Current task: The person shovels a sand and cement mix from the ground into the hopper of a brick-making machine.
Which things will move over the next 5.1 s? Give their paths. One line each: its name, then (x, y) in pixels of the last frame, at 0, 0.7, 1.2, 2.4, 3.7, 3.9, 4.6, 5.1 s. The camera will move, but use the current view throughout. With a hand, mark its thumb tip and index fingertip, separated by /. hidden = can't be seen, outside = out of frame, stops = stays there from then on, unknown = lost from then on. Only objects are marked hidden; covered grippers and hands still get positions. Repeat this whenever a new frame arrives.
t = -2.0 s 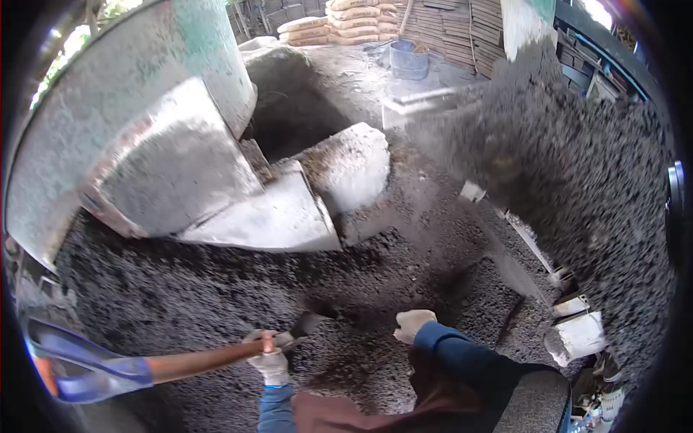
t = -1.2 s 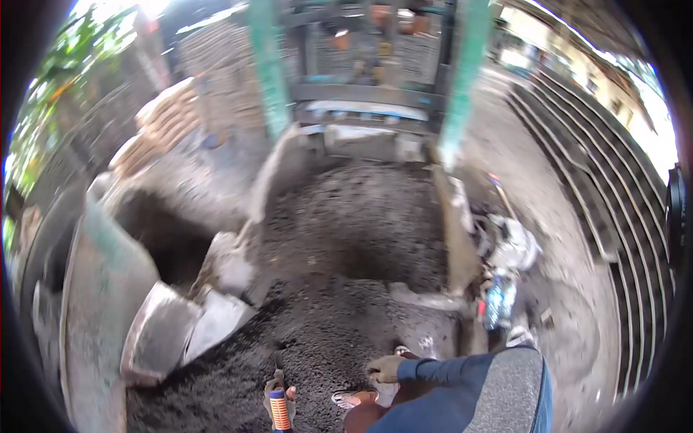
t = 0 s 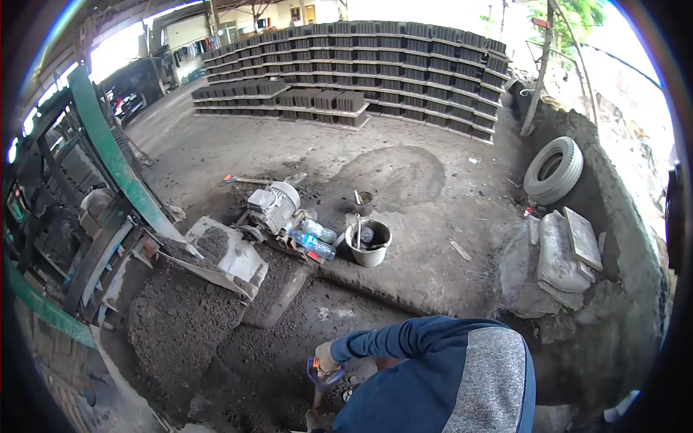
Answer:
wooden shovel with blue and orange D-handle: (318, 396) (334, 420) (375, 388) hidden (306, 429) (316, 428) (379, 388) (311, 364)
left hand: (312, 394)/(320, 393) (309, 427)/(317, 420) (334, 402)/(343, 399) (536, 411)/(528, 395) (308, 419)/(326, 413) (304, 423)/(316, 413) (377, 385)/(382, 387) (299, 346)/(302, 353)
right hand: (322, 378)/(328, 368) (353, 398)/(359, 392) (444, 323)/(442, 320) (362, 377)/(364, 377) (331, 416)/(335, 416) (342, 418)/(345, 418) (490, 346)/(489, 339) (481, 331)/(480, 337)

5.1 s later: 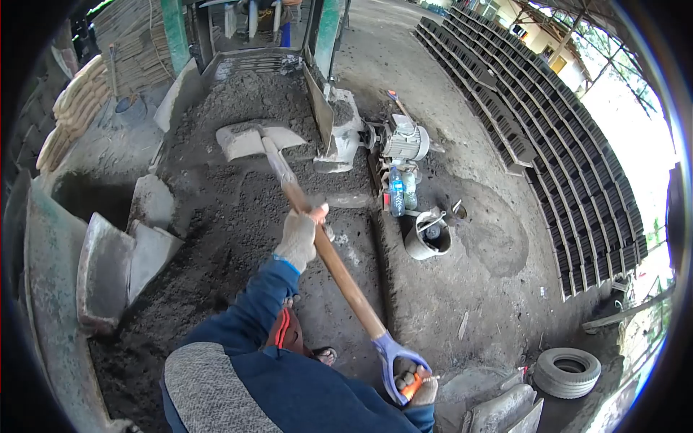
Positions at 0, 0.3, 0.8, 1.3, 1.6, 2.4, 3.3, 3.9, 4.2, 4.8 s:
wooden shovel with blue and orange D-handle: (313, 225) (297, 197) (273, 131) (307, 231) (333, 274) (319, 246) (304, 152) (329, 189) (226, 103) (275, 133)
left hand: (324, 205)/(317, 213) (307, 178)/(303, 183) (278, 110)/(274, 115) (309, 201)/(304, 211) (343, 249)/(336, 256) (335, 236)/(329, 241) (304, 114)/(300, 124) (290, 165)/(332, 174) (232, 122)/(265, 113) (260, 102)/(261, 110)
right hand: (423, 369)/(416, 371) (424, 364)/(414, 359) (336, 231)/(331, 233) (398, 363)/(394, 360) (416, 401)/(411, 396) (396, 386)/(387, 387) (392, 284)/(389, 277) unknown

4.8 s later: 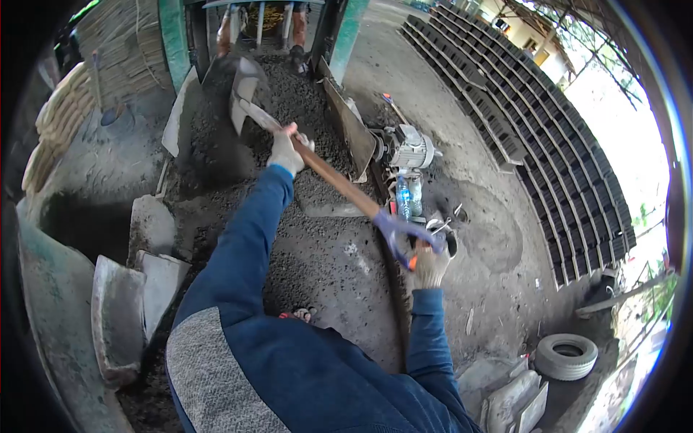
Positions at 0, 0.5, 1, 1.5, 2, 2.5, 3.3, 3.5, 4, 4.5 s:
wooden shovel with blue and orange D-handle: (319, 166) (321, 237) (330, 247) (333, 289) (372, 369) (368, 414) outside (354, 432) (351, 432) (349, 405)
left hand: (293, 126)/(294, 135) (333, 221)/(330, 225) (340, 231)/(336, 234) (346, 277)/(346, 279) (338, 389)/(345, 390) (353, 416)/(358, 417) outside outside outside outside/(424, 428)
right hand: (423, 239)/(425, 240) (396, 358)/(394, 356) (398, 346)/(395, 346) (432, 311)/(430, 310) (413, 285)/(409, 279) (379, 382)/(378, 383) (289, 415)/(291, 412) (312, 420)/(315, 420) (340, 431)/(344, 432) (327, 397)/(329, 397)

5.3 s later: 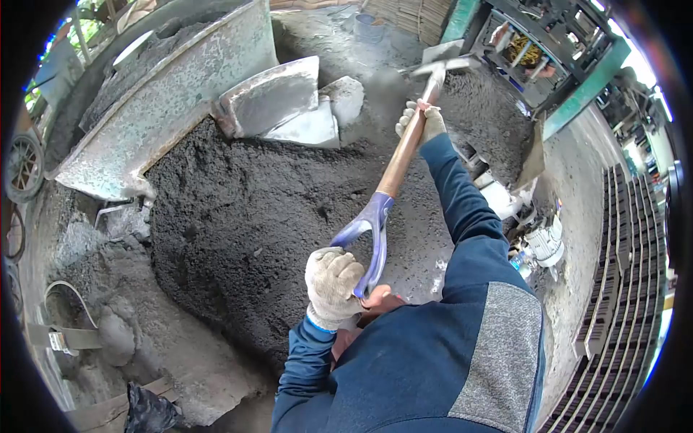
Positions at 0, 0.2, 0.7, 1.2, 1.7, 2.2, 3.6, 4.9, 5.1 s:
wooden shovel with blue and orange D-handle: (405, 148) (382, 191) (348, 382) (334, 307) (349, 256) (449, 109) (385, 339) (523, 162) (533, 174)
left hand: (388, 290)/(363, 266) (324, 311)/(328, 311) outside (336, 379)/(345, 378) (311, 358)/(329, 356) (440, 208)/(406, 191) (391, 403)/(398, 400) (531, 294)/(497, 286) (518, 280)/(508, 273)
right hand: (420, 103)/(412, 106) (394, 129)/(394, 134) (339, 389)/(340, 386) (323, 292)/(325, 292) (340, 232)/(345, 231) (451, 84)/(452, 87) (375, 343)/(377, 345) (498, 119)/(499, 128) (518, 142)/(517, 146)

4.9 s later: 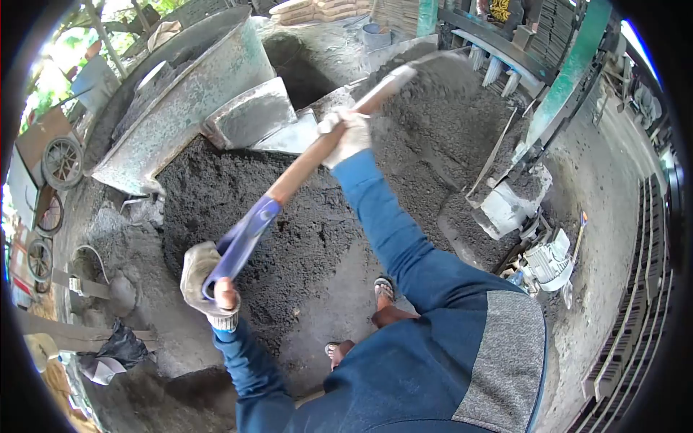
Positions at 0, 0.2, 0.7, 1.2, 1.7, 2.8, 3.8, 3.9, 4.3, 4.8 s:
wooden shovel with blue and orange D-handle: (321, 149) (386, 162) (285, 277) (273, 349) (307, 343) (267, 176) (283, 307) (277, 310) (347, 278) (401, 257)
left hand: (233, 279)/(221, 263) (306, 282)/(281, 268) (271, 369)/(264, 365) (279, 422)/(290, 421) (305, 408)/(314, 404) (193, 274)/(210, 276) (194, 338)/(193, 335) (190, 331)/(188, 327) (282, 285)/(286, 275) (267, 283)/(268, 287)
right hand: (341, 108)/(343, 117) (405, 128)/(401, 133) (297, 245)/(285, 247) (265, 330)/(268, 331) (304, 337)/(305, 339) (281, 142)/(283, 149) (272, 298)/(263, 300) (282, 300)/(283, 298) (369, 267)/(367, 268) (398, 260)/(400, 265)

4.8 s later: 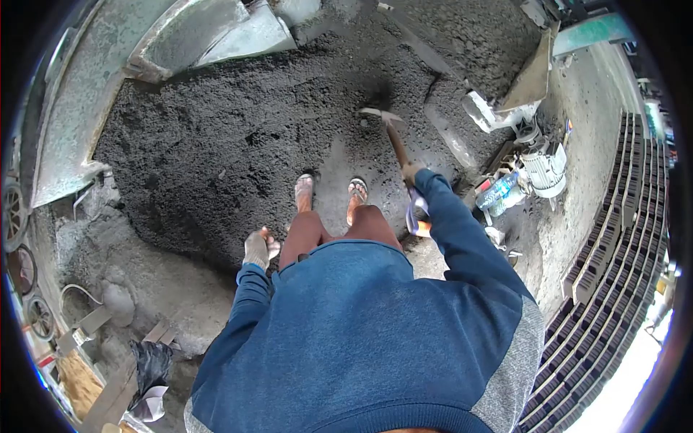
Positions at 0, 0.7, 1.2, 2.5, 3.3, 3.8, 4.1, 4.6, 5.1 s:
wooden shovel with blue and orange D-handle: (405, 162) (387, 188) (381, 269) (346, 263) (296, 340) (354, 261) (349, 284) (364, 178) (319, 241)
left hand: (264, 229)/(267, 234) (203, 176)/(208, 178) (226, 205)/(232, 206) (357, 184)/(349, 197) (303, 344)/(299, 344) (364, 233)/(356, 240) (356, 282)/(352, 283) (364, 169)/(363, 171) (327, 215)/(324, 220)
right hand: (403, 167)/(405, 171) (382, 196)/(384, 196) (378, 282)/(380, 281) (347, 353)/(361, 355) (266, 395)/(268, 396) (341, 306)/(345, 308) (341, 347)/(342, 348) (370, 229)/(374, 232) (334, 336)/(331, 337)

